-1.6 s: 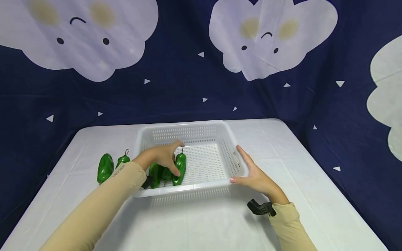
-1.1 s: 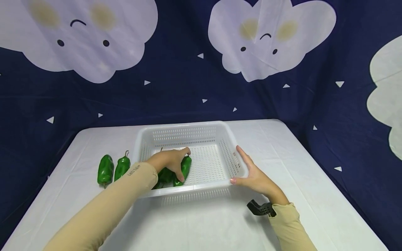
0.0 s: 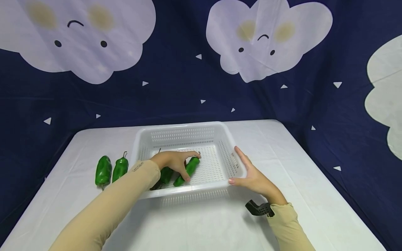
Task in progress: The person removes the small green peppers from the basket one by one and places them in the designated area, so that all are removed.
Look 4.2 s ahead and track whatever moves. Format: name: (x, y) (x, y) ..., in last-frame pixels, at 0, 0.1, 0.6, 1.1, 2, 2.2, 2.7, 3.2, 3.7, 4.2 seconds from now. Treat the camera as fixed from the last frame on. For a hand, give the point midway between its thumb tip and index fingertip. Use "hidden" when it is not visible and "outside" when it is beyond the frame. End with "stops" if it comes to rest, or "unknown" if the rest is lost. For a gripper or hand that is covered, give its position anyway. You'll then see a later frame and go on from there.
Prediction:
green pepper: (188, 171) (188, 171) (189, 171) (189, 170) (190, 167) (189, 166) (188, 160) (173, 154) (150, 149) (125, 149)
left hand: (196, 170) (196, 170) (198, 170) (197, 170) (197, 165) (197, 164) (196, 157) (181, 149) (158, 143) (133, 141)

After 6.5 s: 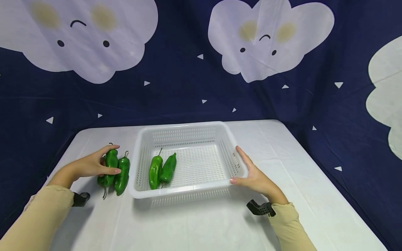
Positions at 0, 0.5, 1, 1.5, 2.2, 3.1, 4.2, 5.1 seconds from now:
green pepper: (169, 169) (169, 169) (169, 169) (169, 169) (169, 169) (169, 169) (175, 169) (178, 167)
left hand: (119, 158) (121, 160) (117, 157) (130, 140) (163, 140) (175, 152) (180, 167) (186, 166)

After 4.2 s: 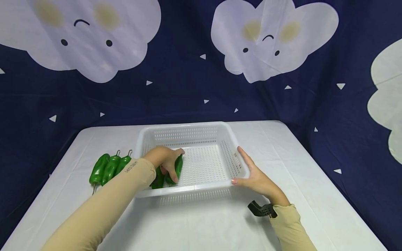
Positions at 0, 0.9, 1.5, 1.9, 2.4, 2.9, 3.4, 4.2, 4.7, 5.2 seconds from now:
green pepper: (177, 169) (179, 167) (183, 164) (184, 164) (184, 164) (184, 164) (184, 164) (183, 164) (183, 164) (185, 159)
left hand: (181, 167) (187, 166) (191, 163) (191, 164) (191, 164) (192, 164) (192, 163) (192, 163) (192, 163) (192, 158)

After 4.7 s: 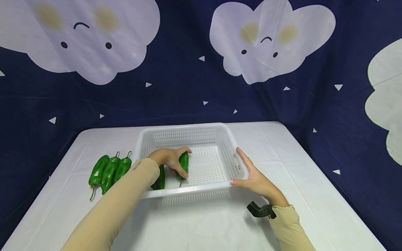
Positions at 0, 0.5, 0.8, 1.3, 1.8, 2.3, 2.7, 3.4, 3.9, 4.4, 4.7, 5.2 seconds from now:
green pepper: (183, 165) (184, 160) (183, 153) (168, 146) (150, 143) (128, 144) (116, 150) (112, 161) (115, 163) (113, 166) stops
left hand: (191, 164) (191, 159) (190, 152) (175, 142) (155, 140) (133, 141) (121, 145) (118, 158) (122, 158) (117, 160) (118, 154) (140, 139)

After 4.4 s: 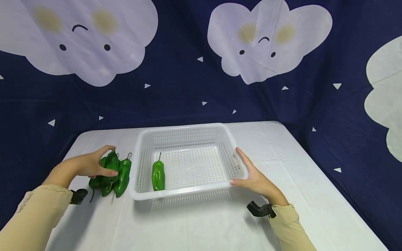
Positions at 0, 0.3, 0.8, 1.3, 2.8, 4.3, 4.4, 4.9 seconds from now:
green pepper: (158, 176) (158, 176) (158, 176) (158, 176) (165, 175) (175, 174) stops
left hand: (117, 161) (118, 155) (139, 140) (161, 148) (171, 169) (180, 174) stops

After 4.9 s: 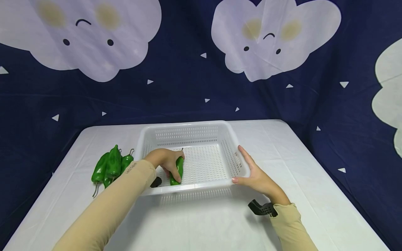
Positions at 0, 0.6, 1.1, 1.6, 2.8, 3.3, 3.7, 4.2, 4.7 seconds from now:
green pepper: (178, 171) (178, 171) (178, 171) (178, 171) (180, 168) (179, 160) (171, 155) (155, 154) (140, 154)
left hand: (183, 172) (183, 172) (182, 173) (183, 172) (185, 166) (185, 156) (177, 151) (160, 150) (146, 149)

